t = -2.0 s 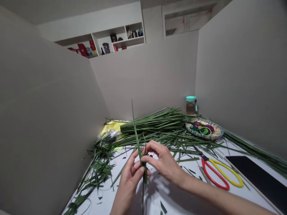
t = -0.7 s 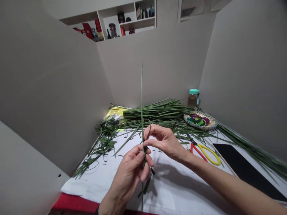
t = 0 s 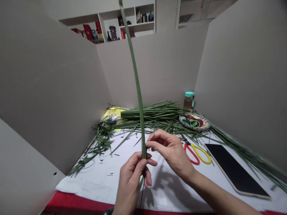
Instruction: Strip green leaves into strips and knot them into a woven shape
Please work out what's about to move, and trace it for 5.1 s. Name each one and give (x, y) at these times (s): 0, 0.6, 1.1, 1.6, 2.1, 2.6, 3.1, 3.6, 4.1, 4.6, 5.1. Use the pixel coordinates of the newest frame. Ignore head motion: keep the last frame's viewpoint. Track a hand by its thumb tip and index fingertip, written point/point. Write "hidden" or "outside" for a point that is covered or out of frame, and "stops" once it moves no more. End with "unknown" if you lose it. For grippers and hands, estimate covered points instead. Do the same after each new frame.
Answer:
long green palm leaf: (144, 152) (141, 152) (140, 152) (139, 152) (138, 154) (137, 153) (137, 156) (138, 161) (137, 159) (137, 161) (137, 164)
left hand: (146, 154)/(151, 156) (146, 154)/(150, 153) (144, 155)/(149, 154) (142, 155)/(149, 158) (141, 154)/(146, 155) (141, 158)/(144, 162) (140, 160)/(144, 163) (139, 159)/(145, 162) (141, 160)/(145, 164) (141, 161)/(143, 164) (142, 165)/(144, 167)
right hand: (146, 142)/(149, 144) (143, 142)/(144, 142) (143, 143)/(145, 145) (143, 144)/(143, 147) (143, 147)/(143, 149) (138, 151)/(141, 153) (137, 153)/(140, 155) (135, 155)/(139, 159) (138, 154)/(139, 156) (137, 155)/(141, 158) (137, 160)/(143, 163)

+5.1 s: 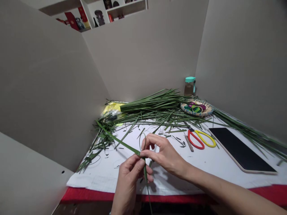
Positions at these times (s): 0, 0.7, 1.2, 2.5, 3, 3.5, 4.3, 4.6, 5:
long green palm leaf: (142, 156) (131, 135) (144, 152) hidden (163, 167) (164, 169) (156, 157) (145, 133) (154, 106)
left hand: (147, 157)/(149, 158) (137, 134)/(137, 138) (153, 153)/(151, 159) unknown
right hand: (141, 152)/(148, 155) (150, 152)/(145, 150) (156, 176)/(157, 173) unknown

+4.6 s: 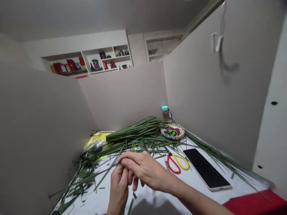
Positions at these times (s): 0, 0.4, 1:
long green palm leaf: (120, 164) (130, 138) (130, 135)
left hand: (131, 160)/(129, 176) (134, 132)/(135, 135) (130, 131)/(130, 132)
right hand: (122, 160)/(114, 168) (128, 129)/(126, 134) (131, 139)/(130, 141)

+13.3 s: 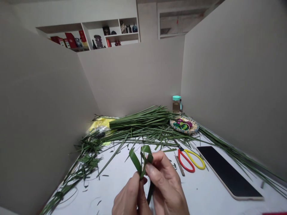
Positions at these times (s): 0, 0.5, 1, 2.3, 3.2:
long green palm leaf: (142, 167) (141, 166) (144, 166) (141, 170) (124, 170)
right hand: (148, 164)/(149, 169) (149, 156)/(148, 153) (152, 155)/(152, 154) (144, 154)/(146, 153) (147, 169)/(136, 168)

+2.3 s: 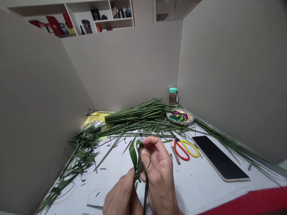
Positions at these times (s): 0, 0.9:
long green palm leaf: (137, 162) (120, 164)
left hand: (125, 179)/(137, 171) (117, 167)/(122, 167)
right hand: (140, 147)/(142, 146) (143, 162)/(132, 161)

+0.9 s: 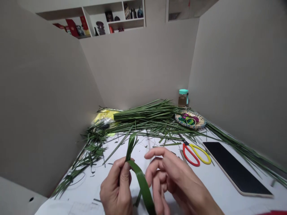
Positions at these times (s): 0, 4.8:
long green palm leaf: (130, 160) (161, 170)
right hand: (156, 160)/(143, 158) (181, 156)/(176, 156)

